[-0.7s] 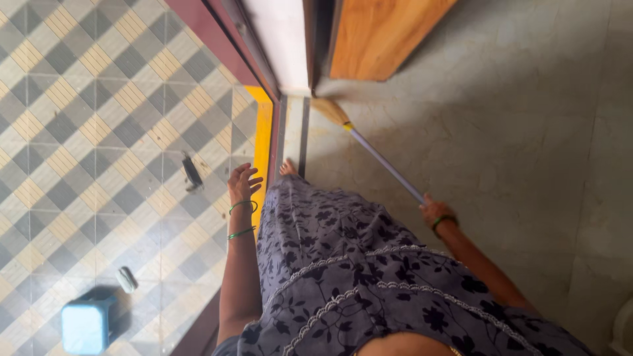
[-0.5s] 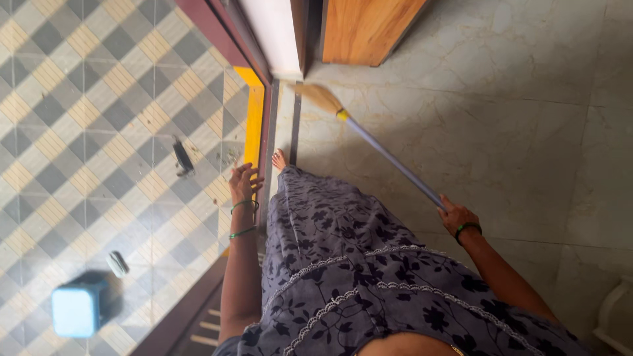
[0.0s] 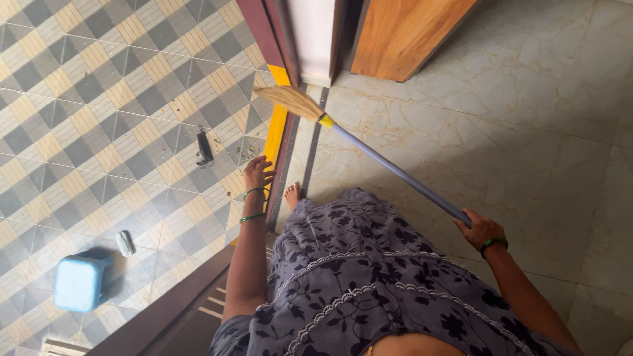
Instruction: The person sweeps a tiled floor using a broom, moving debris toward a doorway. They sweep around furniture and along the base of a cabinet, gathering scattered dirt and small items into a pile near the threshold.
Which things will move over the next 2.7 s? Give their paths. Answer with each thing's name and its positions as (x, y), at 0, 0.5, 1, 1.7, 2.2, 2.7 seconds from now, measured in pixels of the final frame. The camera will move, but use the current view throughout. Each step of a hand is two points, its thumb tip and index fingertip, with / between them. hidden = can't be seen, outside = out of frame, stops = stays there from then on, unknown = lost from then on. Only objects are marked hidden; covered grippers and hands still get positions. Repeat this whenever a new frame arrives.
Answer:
straw broom with lavender handle: (360, 145) (373, 150) (350, 103) (340, 98) (395, 139) (298, 162)
left hand: (264, 161)/(264, 157) (225, 168)/(226, 163) (204, 169)/(205, 165) (210, 186)/(209, 183) (245, 166)/(246, 163) (235, 184)/(234, 181)
right hand: (454, 221)/(463, 212) (423, 222)/(438, 225) (369, 159)/(379, 147) (347, 137)/(355, 129) (407, 219)/(415, 218) (363, 197)/(369, 201)

